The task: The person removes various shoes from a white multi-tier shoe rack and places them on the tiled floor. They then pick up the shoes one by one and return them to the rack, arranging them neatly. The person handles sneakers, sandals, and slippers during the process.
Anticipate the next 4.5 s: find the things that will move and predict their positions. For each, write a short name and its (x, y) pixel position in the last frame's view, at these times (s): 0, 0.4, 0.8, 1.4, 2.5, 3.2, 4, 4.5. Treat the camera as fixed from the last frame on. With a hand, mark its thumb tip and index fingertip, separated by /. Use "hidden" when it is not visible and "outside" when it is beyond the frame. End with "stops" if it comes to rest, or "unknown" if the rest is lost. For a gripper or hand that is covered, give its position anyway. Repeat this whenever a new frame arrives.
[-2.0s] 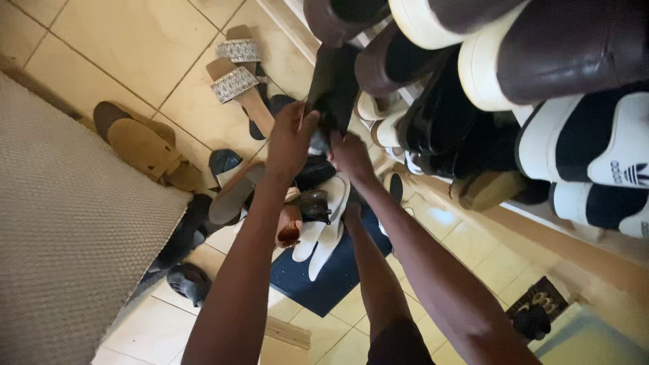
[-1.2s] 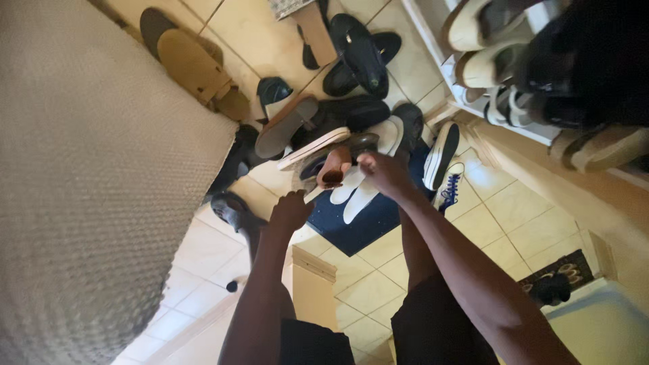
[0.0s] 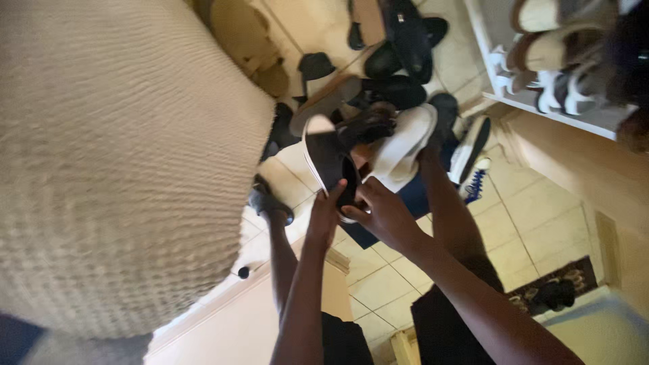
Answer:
black sneaker with white sole: (331, 162) (471, 36) outside outside outside stops
black leather shoe: (367, 125) (367, 125) (367, 125) (367, 125) (367, 125) (352, 135) (364, 143) (395, 64)
left hand: (341, 182)/(342, 186) (443, 97)/(427, 77) (523, 11)/outside outside (360, 124)/(352, 120) (350, 187)/(344, 183) (367, 198)/(365, 179) (392, 108)/(371, 94)
right hand: (348, 208)/(361, 200) (454, 116)/(435, 121) (515, 48)/(493, 50) outside (422, 107)/(416, 110) (382, 136)/(395, 107) (392, 189)/(393, 189) (414, 125)/(398, 137)

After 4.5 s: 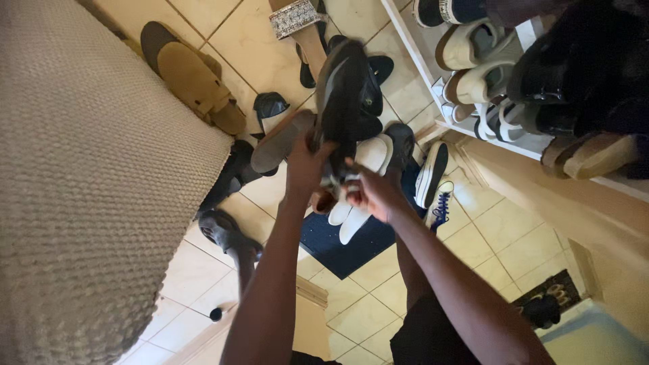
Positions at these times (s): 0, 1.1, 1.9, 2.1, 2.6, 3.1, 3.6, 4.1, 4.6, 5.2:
black leather shoe with tan sole: (293, 201) (293, 201) (293, 201) (308, 179) (280, 211) (309, 205) (286, 54) outside hidden hidden
left hand: (332, 146)/(314, 132) (370, 86)/(366, 78) (300, 244)/(297, 236) (292, 244)/(290, 236) (277, 236)/(281, 233) (303, 226)/(312, 211) (271, 90)/(272, 66) outside (321, 67)/(318, 46) (287, 241)/(282, 233)
right hand: (355, 160)/(343, 173) (384, 29)/(377, 32) (341, 160)/(351, 156) (338, 171)/(338, 165) (297, 233)/(300, 207) (341, 258)/(340, 232) (318, 109)/(318, 116) outside outside (328, 211)/(330, 203)

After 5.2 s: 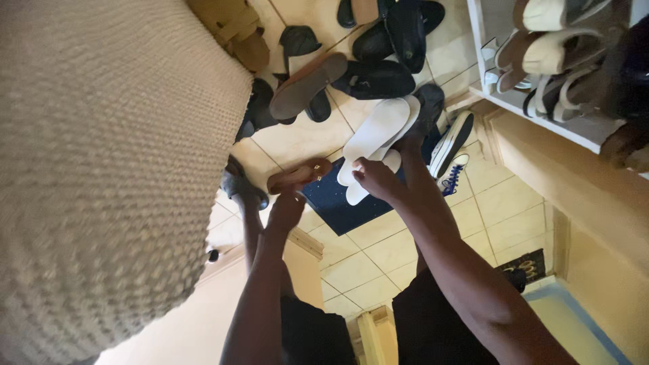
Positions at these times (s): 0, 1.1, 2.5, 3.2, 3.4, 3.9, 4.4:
brown flat shoe: (299, 175) (299, 175) (480, 26) hidden hidden hidden hidden
brown flat shoe with grey sole: (307, 85) (307, 85) (307, 85) (307, 85) (307, 85) (320, 83) (350, 137)
left hand: (302, 197)/(297, 188) (315, 221)/(315, 219) (440, 84)/(433, 62) (344, 174)/(339, 166) (333, 169)/(328, 165) (310, 107)/(288, 76) (331, 150)/(324, 129)
right hand: (352, 172)/(354, 164) (338, 196)/(340, 201) (473, 38)/(461, 39) (366, 167)/(369, 162) (355, 167)/(359, 162) (349, 135)/(352, 126) (372, 129)/(386, 102)

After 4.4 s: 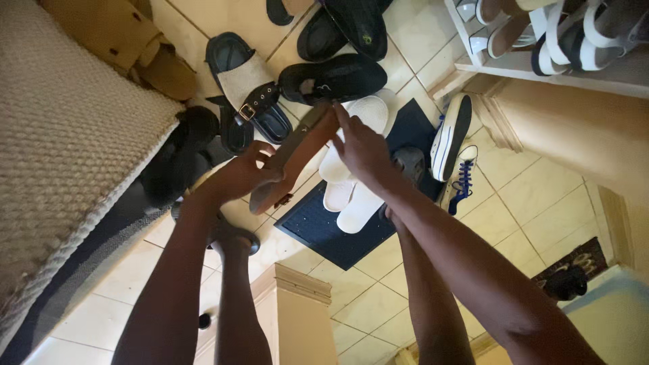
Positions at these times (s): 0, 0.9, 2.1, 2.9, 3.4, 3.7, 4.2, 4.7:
brown flat shoe with grey sole: (297, 155) (461, 1) hidden outside stops
white sneaker with blue laces: (460, 180) (460, 180) (461, 171) (440, 188) (228, 298) (205, 309) (337, 16) outside
white sneaker with blue laces: (450, 137) (450, 137) (450, 137) (359, 166) (251, 133) stops
left hand: (279, 177)/(269, 152) (439, 53)/(431, 44) (441, 183)/(428, 174) (382, 203)/(366, 190) (260, 268)/(243, 240) (217, 298)/(201, 267) (334, 90)/(315, 67) (355, 52)/(342, 42)
right hand: (330, 138)/(337, 99) (465, 12)/(457, 8) (441, 201)/(449, 204) (437, 192)/(439, 193) (249, 335)/(263, 315) outside/(238, 351) (349, 130)/(341, 140) outside

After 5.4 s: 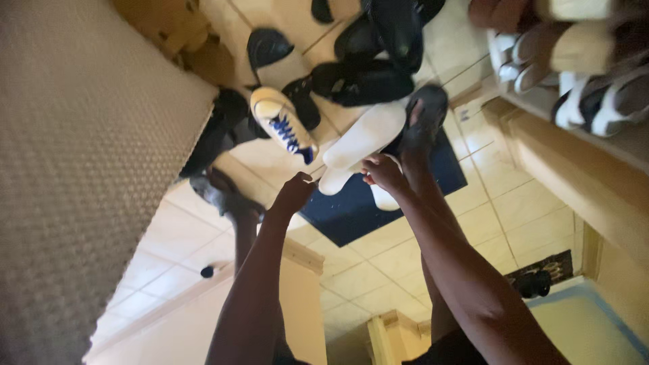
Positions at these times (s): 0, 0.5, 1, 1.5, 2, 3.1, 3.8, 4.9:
white sneaker with blue laces: (283, 124) (280, 128) (294, 154) outside outside hidden hidden outside
grey slipper with white sole: (365, 135) (365, 135) (365, 135) (365, 135) (365, 135) (364, 133) (387, 165) (244, 178)
grey slipper with white sole: hidden hidden hidden hidden hidden (362, 160) (399, 169) (286, 66)
white slipper: (386, 190) (386, 190) (386, 190) (386, 190) (386, 190) (377, 183) (354, 226) (229, 82)
left hand: (311, 190)/(313, 187) (276, 176)/(280, 171) (292, 190)/(288, 185) (437, 34)/(429, 36) (411, 96)/(406, 101) (337, 166)/(320, 155) (349, 196)/(344, 171) (259, 183)/(257, 169)
right hand: (362, 161)/(361, 162) (306, 152)/(318, 138) (306, 181)/(308, 176) (448, 59)/(430, 74) outside (380, 175)/(398, 171) (373, 185)/(378, 175) (285, 219)/(297, 205)

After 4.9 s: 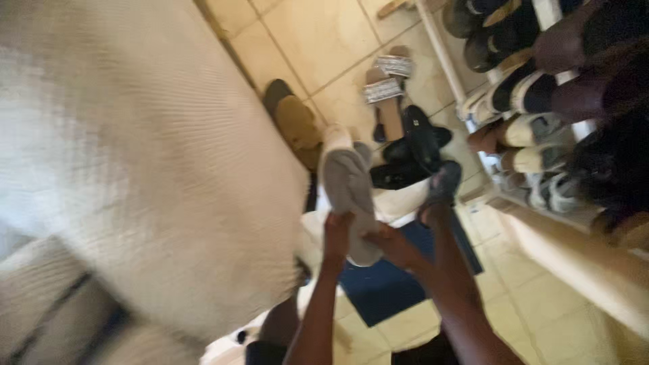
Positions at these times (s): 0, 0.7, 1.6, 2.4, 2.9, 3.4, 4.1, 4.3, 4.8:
grey slipper with white sole: (350, 203) (424, 137) hidden hidden (451, 83) stops
grey slipper with white sole: (362, 154) (362, 154) (362, 154) (364, 167) (382, 152) (430, 109) hidden hidden hidden
left hand: (347, 215)/(345, 208) (408, 154)/(407, 154) (381, 176)/(379, 174) (355, 178)/(351, 168) (378, 139)/(375, 139) (401, 113)/(391, 113) (385, 174)/(381, 175) (383, 181)/(380, 181) (366, 189)/(366, 189)
right hand: (371, 229)/(373, 227) (436, 169)/(430, 173) (446, 102)/(443, 101) (375, 166)/(377, 162) (402, 181)/(397, 179) (436, 142)/(431, 146) (435, 120)/(431, 120) (385, 183)/(385, 180) (384, 165)/(386, 166)

